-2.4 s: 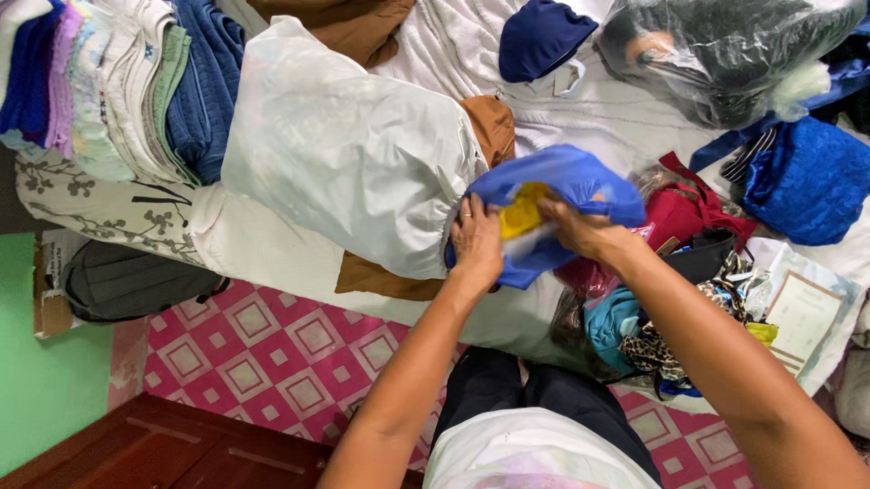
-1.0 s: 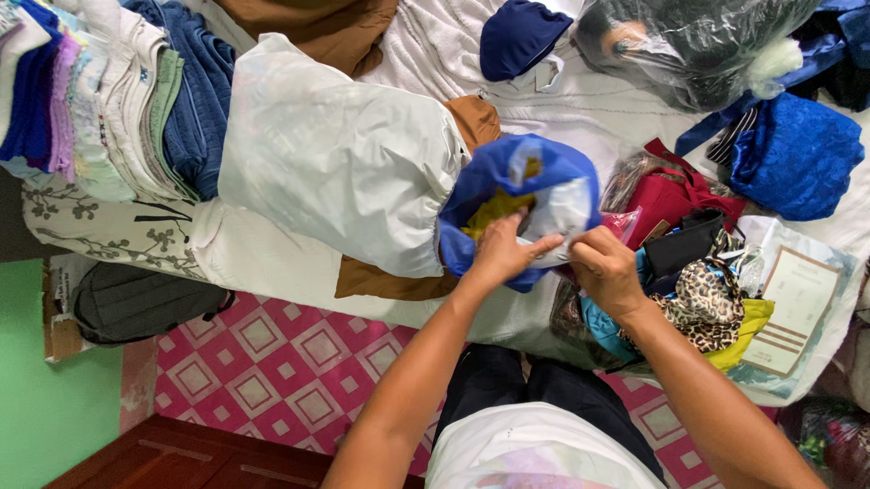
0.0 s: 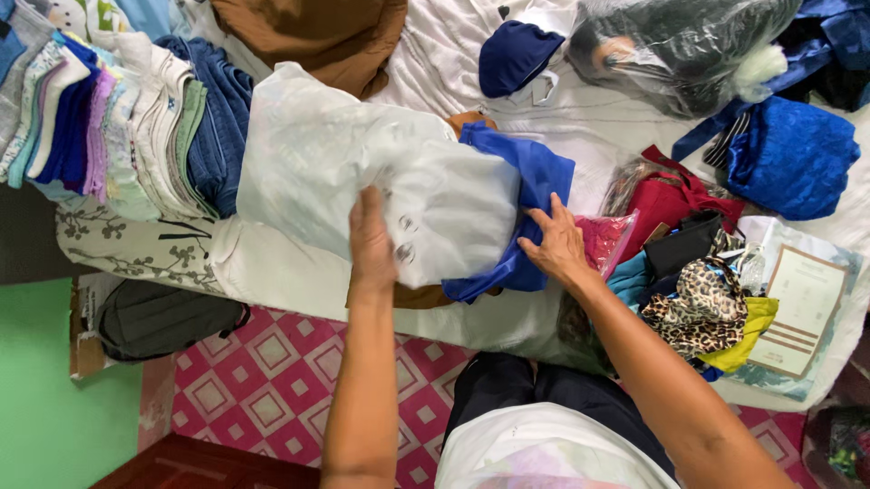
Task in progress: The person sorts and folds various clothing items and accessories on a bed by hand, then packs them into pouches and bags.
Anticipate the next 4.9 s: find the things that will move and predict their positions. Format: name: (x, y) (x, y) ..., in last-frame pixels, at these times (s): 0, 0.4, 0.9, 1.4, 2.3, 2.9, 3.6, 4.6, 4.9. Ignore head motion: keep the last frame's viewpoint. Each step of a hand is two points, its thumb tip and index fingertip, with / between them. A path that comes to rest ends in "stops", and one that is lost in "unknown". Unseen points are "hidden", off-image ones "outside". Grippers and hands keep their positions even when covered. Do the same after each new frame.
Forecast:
blue plastic bag: (527, 206) (555, 207) stops
translucent white zip pouch: (446, 211) (406, 225) (513, 210) (564, 230) (583, 255) (588, 257) (618, 288) (625, 282) (670, 304)
bunch of leopard-print and colorful swimwear: (703, 308) (703, 308) (703, 308) (695, 317) (706, 314) (714, 345) (697, 307) (663, 296) (622, 289)
small black garment: (701, 225) (701, 225) (701, 225) (701, 225) (706, 279) (710, 323) (773, 267) (788, 270) (798, 287)
left hand: (369, 186)/(390, 173) (317, 193)/(327, 185) (599, 261)/(583, 246) (575, 292)/(580, 274) (604, 345)/(604, 316) (608, 358)/(588, 325) (694, 367)/(673, 305) (679, 384)/(684, 327) (739, 383)/(732, 324)
right hand: (520, 243)/(526, 207) (504, 223)/(490, 210) (593, 271)/(583, 260) (700, 303)/(705, 290) (729, 341)/(726, 262) (749, 355)/(744, 324) (719, 323)/(700, 297) (668, 287)/(654, 281) (641, 278)/(643, 261)

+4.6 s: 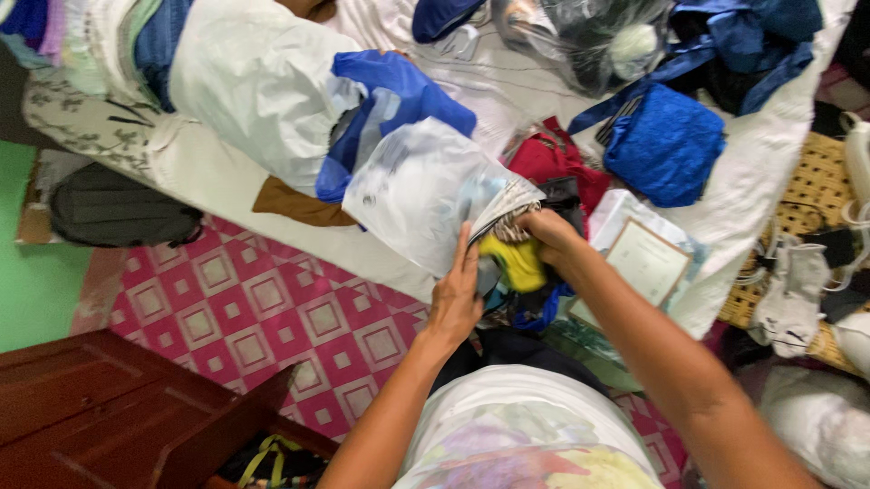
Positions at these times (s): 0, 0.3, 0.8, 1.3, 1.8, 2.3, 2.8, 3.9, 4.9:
translucent white zip pouch: (435, 190) (455, 207) (450, 201) (445, 196) (458, 190) (467, 177) (456, 187) (445, 205) (444, 204)
bunch of leopard-print and colorful swimwear: (510, 242) (481, 231) (494, 231) (488, 194) (523, 180) (486, 161) (471, 174) (451, 207) (468, 207)
small black garment: (560, 197) (558, 208) (556, 199) (535, 182) (749, 82) hidden hidden hidden hidden
flat black fabric pouch: (534, 205) (534, 205) (534, 205) (534, 205) (534, 205) (541, 238) (530, 259) (504, 278) (549, 306)
red lace underwear: hidden hidden hidden hidden hidden hidden hidden (519, 242) (547, 233)
light blue sleep mask: hidden hidden hidden hidden hidden hidden (558, 216) hidden (509, 252)
left hand: (469, 294)/(474, 238) (505, 291)/(496, 229) (504, 257)/(470, 198) (496, 218)/(470, 163) (510, 212)/(502, 158) (445, 202)/(414, 142) (428, 225)/(416, 179) (427, 254)/(399, 203) (458, 271)/(443, 203)
right hand: (510, 230)/(502, 225) (492, 220)/(501, 208) (507, 224)/(513, 204) (528, 215)/(528, 202) (724, 93)/(743, 85) (552, 235)/(573, 213) (550, 271)/(561, 260) (511, 280)/(518, 267) (560, 298)/(573, 293)

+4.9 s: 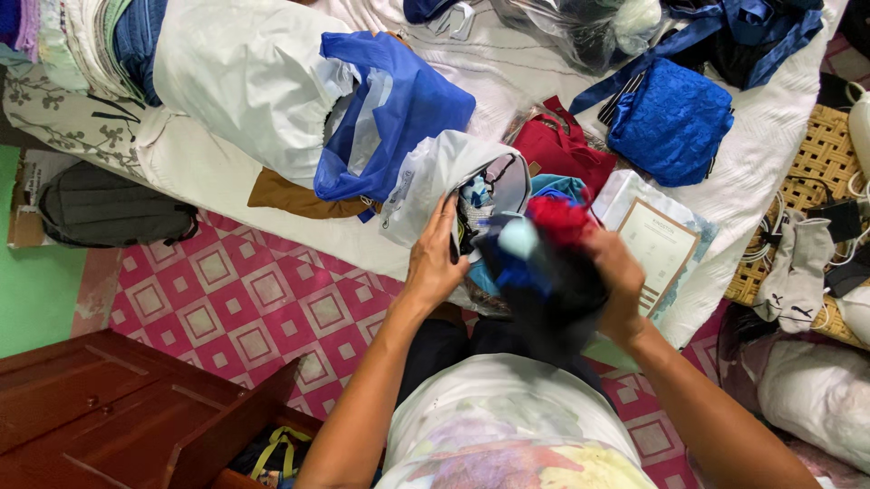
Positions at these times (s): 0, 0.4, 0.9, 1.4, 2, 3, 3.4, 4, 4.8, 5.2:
bunch of leopard-print and colorful swimwear: (476, 193) (477, 193) (475, 190) (476, 190) (467, 209) (459, 200) (464, 198) hidden hidden hidden
flat black fabric pouch: (560, 292) (557, 234) (556, 222) (545, 214) (545, 214) (519, 213) (519, 200) (492, 174) (493, 177) (498, 180)
blue string bikini piece: hidden hidden hidden hidden hidden (552, 189) (552, 189) (527, 183) (537, 190) (543, 194)
light blue sleep mask: (518, 238) (536, 222) (557, 204) (576, 188) hidden (574, 189) (572, 201) (557, 210) (566, 211) (574, 211)
left hand: (465, 259)/(448, 189) (467, 249)/(446, 184) (466, 242)/(440, 176) (468, 246)/(448, 175) (456, 248)/(426, 185) (537, 248)/(505, 201) (554, 256)/(519, 198) (509, 219)/(504, 191) (524, 220)/(503, 195) (532, 229)/(518, 196)
right hand: (571, 284)/(585, 279) (563, 230)/(566, 211) (576, 207)/(622, 182) (477, 198)/(484, 174) (554, 221)/(556, 217) (600, 191)/(596, 189) (554, 242)/(556, 231) (570, 225)/(588, 215) (526, 260)/(524, 223) (599, 192)/(603, 183)

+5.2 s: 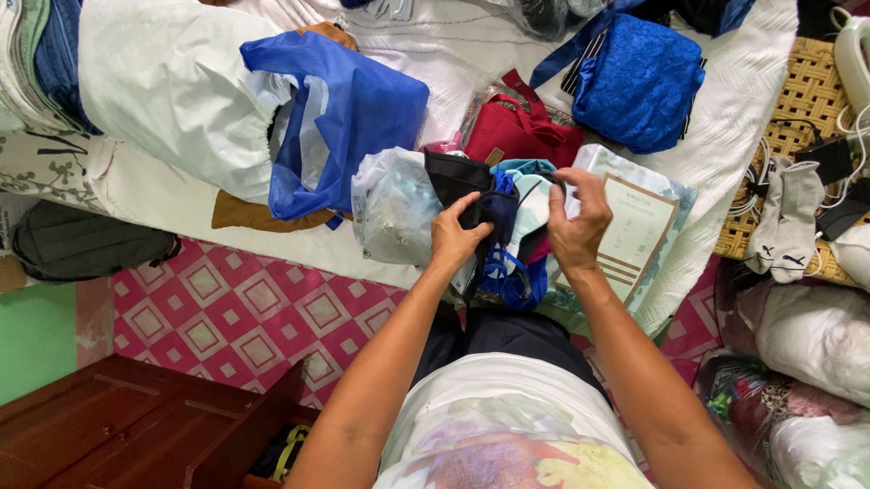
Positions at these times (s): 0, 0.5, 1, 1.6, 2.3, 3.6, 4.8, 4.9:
flat black fabric pouch: (455, 177) (460, 181) (469, 184) (469, 184) (469, 184) (469, 164) (438, 160) (438, 159)
blue string bikini piece: (503, 187) (515, 205) (556, 192) (653, 210) (538, 218) outside (680, 7) (680, 7)
light blue sleep mask: (533, 206) hidden hidden hidden hidden (558, 161) stops
navy sleep mask: (492, 217) hidden hidden hidden hidden hidden (453, 239) (452, 241)
left hand: (497, 224)/(479, 190) (494, 241)/(466, 182) (540, 219)/(528, 178) (404, 179)/(391, 181) (477, 248)/(457, 190) (483, 219)/(473, 204) (462, 209)/(446, 186) (464, 209)/(447, 185)
right hand: (557, 183)/(559, 174) (536, 202)/(535, 185) (604, 185)/(582, 162) (719, 162)/(718, 155) (579, 232)/(574, 212) (697, 17)/outside (534, 230)/(548, 218) (533, 226)/(544, 218)

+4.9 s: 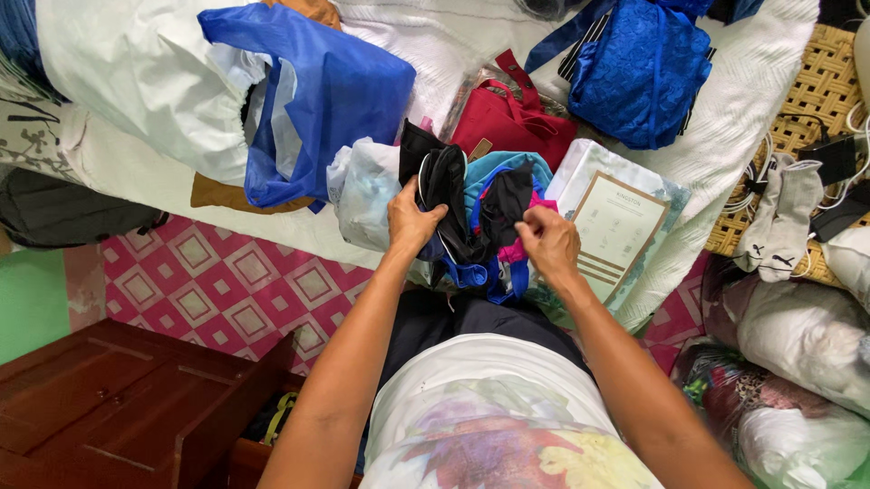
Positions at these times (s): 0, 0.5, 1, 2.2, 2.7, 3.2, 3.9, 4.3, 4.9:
flat black fabric pouch: (419, 153) (419, 153) (423, 156) (440, 173) (440, 173) (443, 179) (465, 169) (449, 147) (441, 146)
black underwear: (507, 201) (578, 190) (607, 213) (625, 236) stops
red lace underwear: hidden (501, 222) (501, 222) (478, 217) (498, 212) (638, 12) (624, 30) stops
magenta lace underwear: (523, 238) (523, 238) (523, 238) (557, 221) (569, 213) (569, 213) (559, 222) (534, 229) (472, 258)
light blue sleep mask: (523, 194) (523, 194) (523, 194) (523, 194) (523, 194) (523, 194) (502, 176) (460, 170) hidden
navy sleep mask: (432, 238) (433, 237) (436, 240) hidden hidden (464, 224) hidden hidden hidden
black sleep mask: hidden hidden hidden hidden hidden hidden (503, 205) (503, 205) (462, 181)
left hand: (444, 207)/(428, 180) (447, 209)/(428, 178) (452, 209)/(434, 174) (455, 240)/(485, 206) (481, 228)/(474, 206) (447, 227)/(411, 199) (474, 218)/(467, 162) (448, 218)/(438, 163) (449, 200)/(430, 176)
right hand: (515, 226)/(527, 218) (642, 194)/(621, 175) (657, 183)/(643, 191) (571, 206)/(575, 186) (546, 205)/(536, 189) (629, 96)/(642, 81) (567, 228)/(572, 217) (547, 234)/(539, 204) (483, 265)/(469, 236)

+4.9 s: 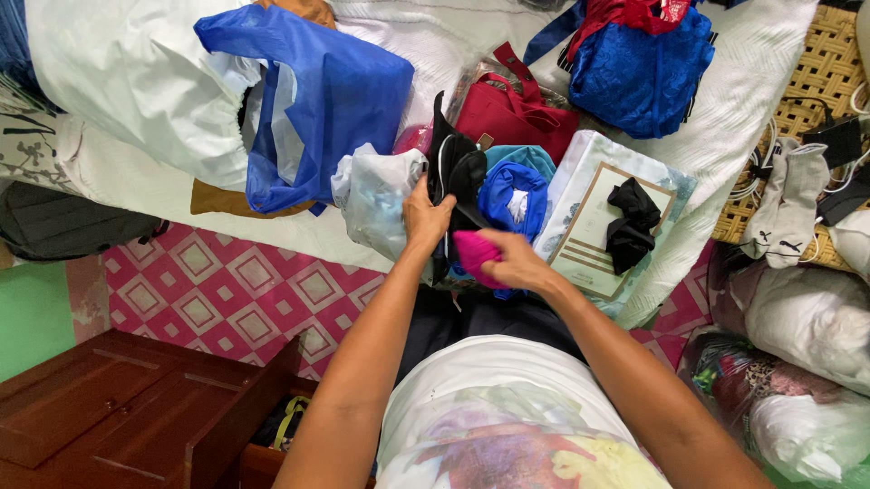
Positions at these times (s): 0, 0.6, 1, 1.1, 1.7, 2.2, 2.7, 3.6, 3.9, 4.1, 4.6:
translucent white zip pouch: (375, 198) (375, 198) (375, 198) (375, 198) (375, 198) (375, 198) (375, 198) (374, 225) stops
flat black fabric pouch: (442, 143) (432, 134) (429, 133) (433, 138) (437, 155) (424, 164) (407, 175) (409, 220) (398, 233) stops
blue strappy bikini piece: (478, 269) (472, 263) (611, 204) (651, 128) (692, 29) stops
magenta lace underwear: (478, 255) (525, 218) (525, 218) (525, 218) (493, 266) (509, 236) (522, 326) (527, 258) (468, 302) (464, 293) (468, 289)
navy sleep mask: hidden hidden hidden hidden hidden (430, 254) (430, 258) (458, 279) hidden hidden hidden
black sleep mask: (465, 177) (458, 167) (456, 164) (461, 169) (460, 194) (457, 208) (450, 220) (452, 272) (425, 279) stops
royal blue swimwear garment: (513, 200) (513, 200) (513, 200) (513, 200) (513, 200) (490, 223) (496, 320) (499, 266) (504, 315) (491, 299) (460, 309)
white bikini top: (518, 205) (518, 205) (518, 205) (518, 205) (518, 205) (508, 221) (494, 243) (500, 214) (502, 205) (487, 206) (501, 210)
left hand: (452, 197)/(432, 173) (448, 184)/(428, 167) (447, 183)/(423, 164) (450, 187)/(422, 163) (446, 206)/(425, 184) (443, 211)/(425, 188) (435, 220)/(423, 204) (462, 239)/(443, 234) (482, 249)/(480, 231) (454, 232)/(464, 221) (451, 236)/(460, 221)
right hand: (490, 261)/(474, 233) (486, 260)/(484, 247) (654, 189)/(633, 180) (686, 144)/(671, 124) (508, 266)/(498, 249) (512, 238)/(520, 204) (518, 303)/(524, 296) (515, 250)/(521, 235) (466, 293)/(471, 245) (467, 298)/(462, 277) (517, 246)/(529, 228)

